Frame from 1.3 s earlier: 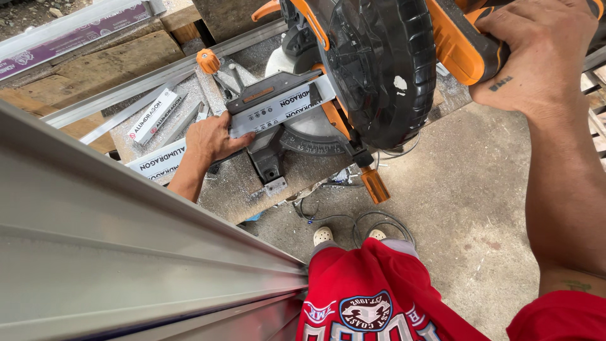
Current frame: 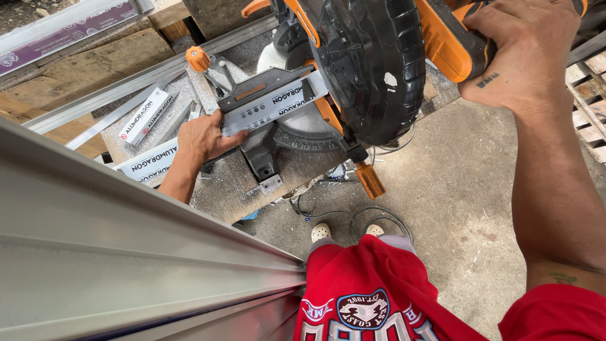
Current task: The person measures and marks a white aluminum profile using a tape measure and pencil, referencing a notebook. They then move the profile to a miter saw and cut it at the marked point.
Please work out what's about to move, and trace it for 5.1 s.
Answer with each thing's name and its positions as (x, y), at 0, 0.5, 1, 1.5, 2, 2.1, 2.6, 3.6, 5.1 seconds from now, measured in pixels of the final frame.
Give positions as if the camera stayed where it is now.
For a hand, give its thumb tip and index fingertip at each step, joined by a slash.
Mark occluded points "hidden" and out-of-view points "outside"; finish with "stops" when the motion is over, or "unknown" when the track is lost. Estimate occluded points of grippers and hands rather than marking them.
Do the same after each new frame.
white aluminum profile: (241, 120) (244, 115) (244, 117) (245, 117) (249, 119) (250, 119) (254, 118) (246, 117) (259, 128)
orange and black miter saw head: (386, 49) (391, 46) (388, 45) (385, 41) (387, 43) (389, 42) (393, 43) (396, 51) (392, 72)
left hand: (247, 136)/(218, 125) (250, 133)/(221, 122) (250, 134)/(222, 124) (252, 135)/(224, 125) (255, 136)/(227, 126) (256, 137)/(229, 126) (259, 136)/(233, 126) (250, 134)/(223, 121) (266, 141)/(242, 133)
right hand: (485, 53)/(479, 40) (488, 45)/(483, 35) (480, 45)/(474, 30) (479, 40)/(471, 24) (482, 41)/(473, 28) (484, 41)/(476, 29) (485, 50)/(482, 30) (451, 80)/(458, 60) (456, 83)/(452, 68)

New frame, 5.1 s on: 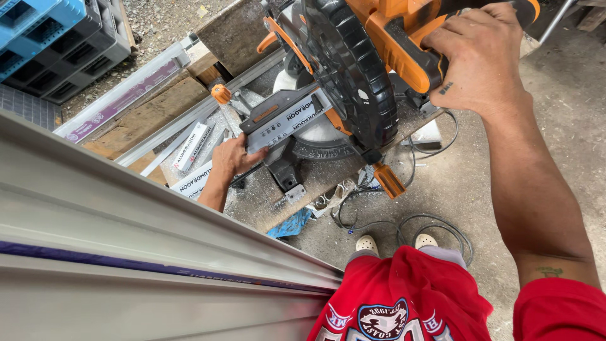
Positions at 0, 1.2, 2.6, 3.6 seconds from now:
white aluminum profile: (259, 139) (255, 136) (252, 128) (249, 121)
left hand: (267, 152)/(244, 147) (260, 149)/(238, 145) (257, 142)/(232, 135) (254, 136)/(230, 129)
right hand: (441, 66)/(432, 52) (439, 62)/(430, 46) (440, 90)/(443, 69) (435, 91)/(440, 76)

